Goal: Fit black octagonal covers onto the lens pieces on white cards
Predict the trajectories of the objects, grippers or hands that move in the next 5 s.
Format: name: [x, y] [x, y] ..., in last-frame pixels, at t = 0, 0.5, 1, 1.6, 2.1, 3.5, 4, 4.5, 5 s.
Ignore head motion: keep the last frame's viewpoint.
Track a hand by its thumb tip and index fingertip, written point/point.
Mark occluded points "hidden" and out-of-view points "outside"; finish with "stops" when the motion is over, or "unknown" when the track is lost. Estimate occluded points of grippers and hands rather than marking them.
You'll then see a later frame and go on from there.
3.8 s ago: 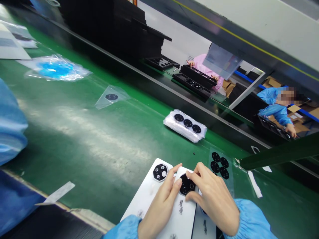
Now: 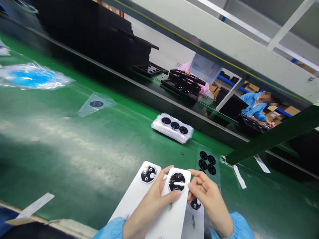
white card with lens piece: [194, 221] [194, 221] [194, 221] [194, 221] [194, 221] [194, 221] [199, 223] [173, 192] [166, 184]
black octagonal cover: [177, 183] [186, 192] [198, 196] hidden hidden hidden [211, 131] stops
left hand: [182, 188]/[175, 168] [183, 191]/[175, 168] [185, 193]/[175, 167] [181, 195]/[180, 175] [186, 182]/[175, 190] [192, 220]/[198, 190] [196, 225]/[204, 195] [173, 184]/[170, 164] [165, 172]/[165, 159]
right hand: [189, 182]/[188, 174] [190, 185]/[189, 177] [185, 191]/[186, 182] [190, 181]/[191, 188] [186, 184]/[192, 192] unknown

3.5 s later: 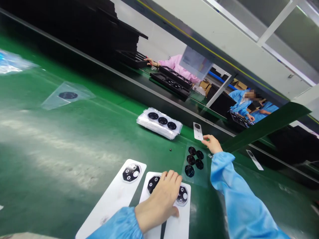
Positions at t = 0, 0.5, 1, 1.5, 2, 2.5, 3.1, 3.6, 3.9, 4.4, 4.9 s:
white card with lens piece: [178, 218] [184, 219] [153, 191] [145, 182] [147, 182] [146, 183] [151, 187] [155, 191] stops
black octagonal cover: [189, 171] [189, 171] [190, 172] [190, 171] [189, 171] [190, 172] [174, 167] [161, 173] stops
left hand: [177, 216]/[185, 186] [180, 222]/[189, 191] [154, 183]/[153, 162] [147, 171]/[149, 156] [148, 172]/[151, 157] [148, 173]/[151, 158] [152, 179]/[157, 161] [156, 185]/[161, 166] [158, 183]/[163, 166] [159, 181]/[164, 165] [158, 168]/[161, 168]

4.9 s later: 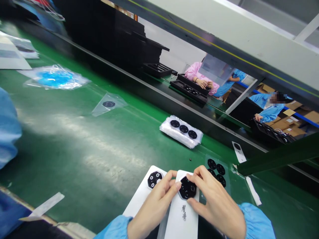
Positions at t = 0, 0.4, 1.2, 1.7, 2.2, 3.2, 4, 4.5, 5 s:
white card with lens piece: [183, 209] [181, 212] [174, 209] [182, 211] [190, 222] outside [204, 218] [223, 145] [216, 140]
white card with lens piece: [150, 213] [150, 213] [150, 213] [150, 213] [150, 213] [150, 213] [150, 213] [150, 213] [180, 216]
black octagonal cover: [187, 188] [186, 190] [180, 187] [187, 189] [194, 196] [199, 213] [197, 188] [221, 138] [220, 136]
left hand: [184, 181]/[185, 180] [184, 181]/[185, 181] [183, 178]/[183, 180] [185, 182]/[184, 180] [190, 197]/[187, 183] [191, 183]/[179, 192] [190, 187]/[188, 177] [171, 218]/[180, 190] [170, 214]/[181, 189]
right hand: [196, 197]/[186, 182] [193, 199]/[185, 185] [189, 196]/[184, 178] [193, 184]/[190, 187] [194, 183]/[193, 190] [192, 185]/[198, 196] [200, 222]/[198, 220] [222, 143]/[221, 144] [216, 159]/[216, 157]

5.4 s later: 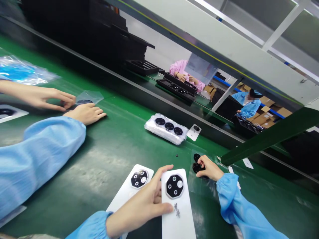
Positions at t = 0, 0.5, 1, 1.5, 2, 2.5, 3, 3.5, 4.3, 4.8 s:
white card with lens piece: [177, 207] [166, 201] [160, 197] [161, 195] [159, 194] [158, 195] [161, 194] [164, 195] stops
black octagonal cover: [197, 167] [197, 167] [197, 166] [196, 169] [191, 173] [192, 175] [192, 175] [182, 180] [175, 182] [175, 182]
left hand: [174, 209]/[172, 168] [168, 202]/[169, 164] [167, 200]/[172, 171] [168, 198]/[172, 170] [171, 194]/[172, 165] [170, 194]/[172, 166] [171, 192]/[171, 164] [170, 189]/[173, 166] stops
right hand: [198, 176]/[199, 165] [199, 173]/[197, 165] [200, 171]/[199, 164] [200, 176]/[198, 167] [198, 185]/[195, 169] [200, 186]/[197, 170] [200, 185]/[196, 170] [191, 190]/[186, 175] [184, 194]/[178, 178] [183, 193]/[178, 178]

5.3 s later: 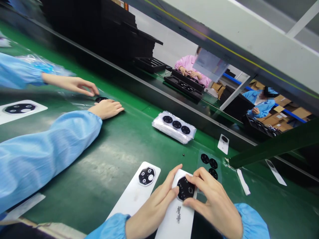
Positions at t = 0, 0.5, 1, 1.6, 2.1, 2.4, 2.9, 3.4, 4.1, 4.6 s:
white card with lens piece: [177, 210] [179, 213] [176, 215] [177, 213] [181, 216] [180, 218] [184, 219] [188, 224] [189, 218] [192, 215]
black octagonal cover: [185, 189] [187, 192] [187, 194] [187, 191] [191, 192] [191, 193] [193, 197] [192, 206] [196, 196] [198, 193]
left hand: [177, 185]/[180, 165] [180, 184]/[181, 166] [181, 186]/[181, 167] [180, 181]/[179, 164] [189, 199]/[180, 169] [189, 197]/[181, 171] [188, 197]/[184, 173] [190, 182]/[179, 191] [193, 200]/[190, 190] [190, 185]/[189, 190]
right hand: [187, 198]/[184, 183] [186, 202]/[187, 186] [183, 206]/[188, 186] [195, 182]/[191, 179] [193, 186]/[189, 187] [194, 183]/[190, 189] [190, 187]/[193, 191] [188, 183]/[193, 193] [194, 177]/[195, 187] [196, 174]/[195, 184]

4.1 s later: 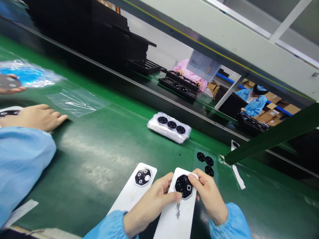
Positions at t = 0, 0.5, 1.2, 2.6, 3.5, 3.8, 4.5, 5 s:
white card with lens piece: [178, 207] [180, 204] [206, 139] [199, 134] stops
white card with lens piece: [128, 197] [128, 197] [127, 203] [171, 203] [171, 202] stops
black octagonal cover: [183, 187] [185, 183] [205, 131] [200, 129] stops
black octagonal cover: [201, 157] [201, 157] [201, 157] [202, 157] [205, 157] [201, 169] [202, 173] [194, 179]
left hand: [187, 195]/[185, 187] [184, 182]/[184, 186] [133, 184]/[147, 162] [176, 194]/[177, 174] [175, 194]/[178, 173] [174, 193]/[178, 172] [175, 190]/[179, 171] [174, 194]/[179, 173]
right hand: [189, 174]/[191, 184] [190, 171]/[190, 181] [209, 140]/[210, 140] [201, 160]/[202, 154] [205, 162]/[204, 154] [203, 176]/[198, 164] [203, 180]/[200, 166] [195, 188]/[193, 172]

